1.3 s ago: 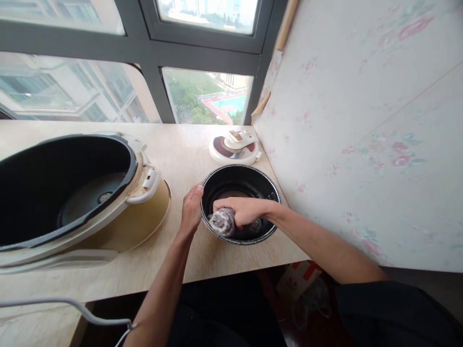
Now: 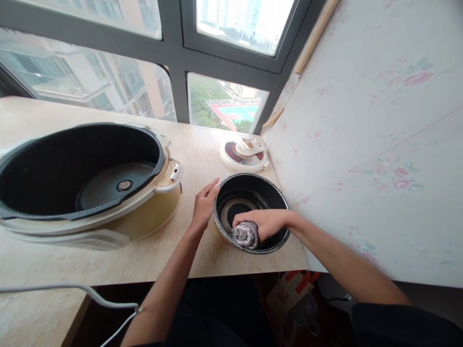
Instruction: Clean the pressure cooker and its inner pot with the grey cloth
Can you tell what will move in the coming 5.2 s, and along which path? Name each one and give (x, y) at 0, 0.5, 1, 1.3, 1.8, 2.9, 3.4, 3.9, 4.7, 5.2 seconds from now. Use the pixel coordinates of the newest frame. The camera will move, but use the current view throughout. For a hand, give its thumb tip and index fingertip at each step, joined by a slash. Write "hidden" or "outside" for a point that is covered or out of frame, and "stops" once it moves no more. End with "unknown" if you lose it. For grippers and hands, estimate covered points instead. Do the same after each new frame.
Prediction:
grey patterned cloth: (245, 234) (242, 215) (252, 204) (255, 208) (248, 188) (235, 213) (245, 202) (252, 184) (246, 179) (280, 209)
black-lined inner pot: (251, 213) (251, 212) (252, 211) (252, 211) (250, 205) (250, 205) (250, 205) (251, 208) (248, 205) (246, 204)
left hand: (220, 185)/(220, 179) (227, 194)/(227, 179) (224, 192)/(225, 179) (223, 194)/(219, 176) (220, 199)/(225, 183) (218, 199)/(221, 182) (221, 192)/(217, 178) (221, 194)/(220, 178) (220, 201)/(218, 179) (219, 199)/(218, 180)
right hand: (260, 242)/(237, 233) (247, 214)/(239, 207) (229, 212)/(220, 207) (252, 233)/(244, 239) (251, 208)/(255, 214) (233, 213)/(217, 219) (248, 202)/(236, 191) (254, 176)/(261, 172) (244, 174)/(249, 165) (279, 197)/(281, 189)

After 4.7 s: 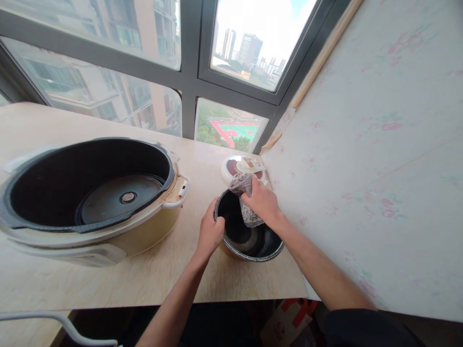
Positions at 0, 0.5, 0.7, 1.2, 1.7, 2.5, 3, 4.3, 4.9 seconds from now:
grey patterned cloth: (247, 198) (280, 230) (274, 220) (241, 210) (245, 212) (253, 203) (245, 195) hidden (264, 235)
right hand: (245, 193)/(250, 184) (279, 218)/(280, 210) (271, 210)/(274, 205) (242, 206)/(238, 196) (232, 222)/(217, 215) (250, 225)/(251, 231) (231, 214)/(233, 216) unknown

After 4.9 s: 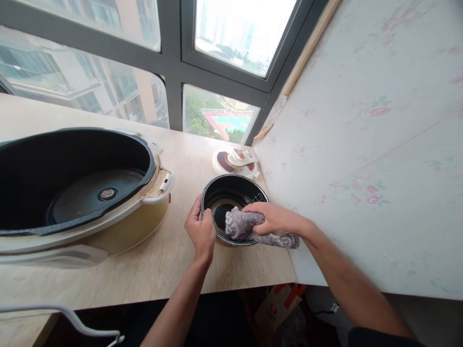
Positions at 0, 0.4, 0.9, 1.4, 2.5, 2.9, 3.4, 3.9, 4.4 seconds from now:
grey patterned cloth: (253, 227) (244, 187) (215, 200) (243, 199) (230, 262) (173, 228) (187, 232) (200, 248) (188, 249)
left hand: (208, 209)/(201, 194) (209, 211)/(206, 192) (210, 212)/(209, 192) (208, 212)/(207, 191) (250, 288)/(210, 239) (189, 233)/(159, 221) (197, 236)/(180, 224) (219, 255)/(192, 248) (203, 255)/(176, 243)
right hand: (254, 229)/(239, 215) (252, 191)/(240, 183) (226, 199)/(206, 196) (254, 204)/(245, 187) (291, 294)/(246, 251) (277, 210)/(278, 196) (258, 208)/(257, 189) (254, 232)/(271, 212) (264, 220)/(272, 211)

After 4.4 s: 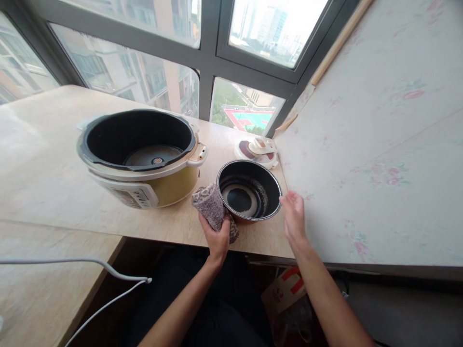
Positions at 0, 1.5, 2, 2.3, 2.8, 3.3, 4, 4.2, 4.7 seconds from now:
grey patterned cloth: (213, 209) (220, 203) (213, 193) (214, 193) (233, 216) (254, 228) (303, 226) (294, 214) (284, 207)
black-lined inner pot: (249, 191) (246, 179) stops
left hand: (225, 214)/(204, 204) (232, 207)/(211, 203) (219, 195)/(208, 191) (220, 195)/(206, 192) (248, 215)/(233, 215) (264, 244)/(253, 231) (286, 249)/(285, 231) (274, 231)/(272, 241) (244, 213)/(236, 223)
right hand: (279, 195)/(287, 191) (263, 198)/(270, 192) (268, 166)/(268, 161) (269, 177)/(268, 163) (264, 195)/(279, 186) (273, 207)/(275, 204) (296, 220)/(306, 215) (287, 214)/(297, 201) (281, 205)/(292, 194)

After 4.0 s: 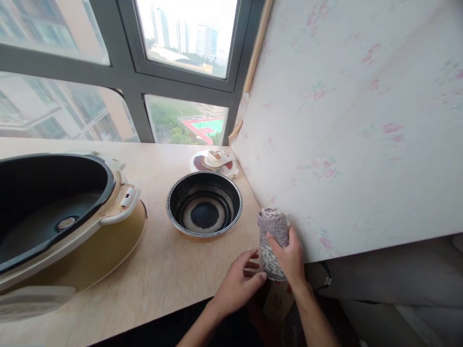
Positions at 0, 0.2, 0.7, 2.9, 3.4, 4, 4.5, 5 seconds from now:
grey patterned cloth: (273, 243) (264, 228) (254, 222) stops
black-lined inner pot: (205, 205) (205, 205) (205, 205) (164, 139) hidden outside outside (19, 216)
left hand: (264, 276)/(261, 250) (247, 260)/(250, 270) (207, 255)/(202, 268) unknown
right hand: (267, 234)/(276, 223) (259, 226)/(265, 209) (251, 217)/(259, 202) (270, 122)/(258, 114) unknown

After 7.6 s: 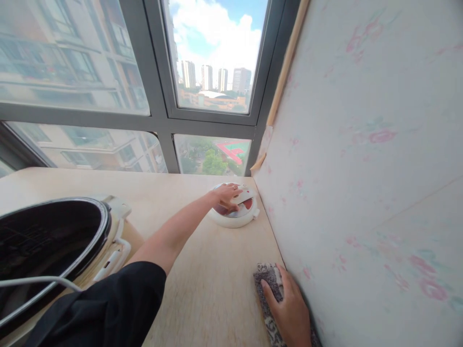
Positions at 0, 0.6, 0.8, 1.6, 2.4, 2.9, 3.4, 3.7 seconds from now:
white and maroon pressure cooker lid: (234, 205) (237, 211) (241, 211) outside outside outside outside outside
left hand: (240, 210)/(241, 195) (248, 204)/(244, 197) (255, 202)/(250, 195) outside outside (13, 250)/(2, 247) (20, 245)/(11, 240) (20, 246)/(18, 237)
right hand: (266, 281)/(277, 266) (265, 279)/(276, 264) (265, 279)/(275, 263) (264, 279)/(273, 261) (265, 275)/(278, 260) (259, 278)/(275, 260) (97, 282)/(144, 243) (79, 278)/(119, 268)

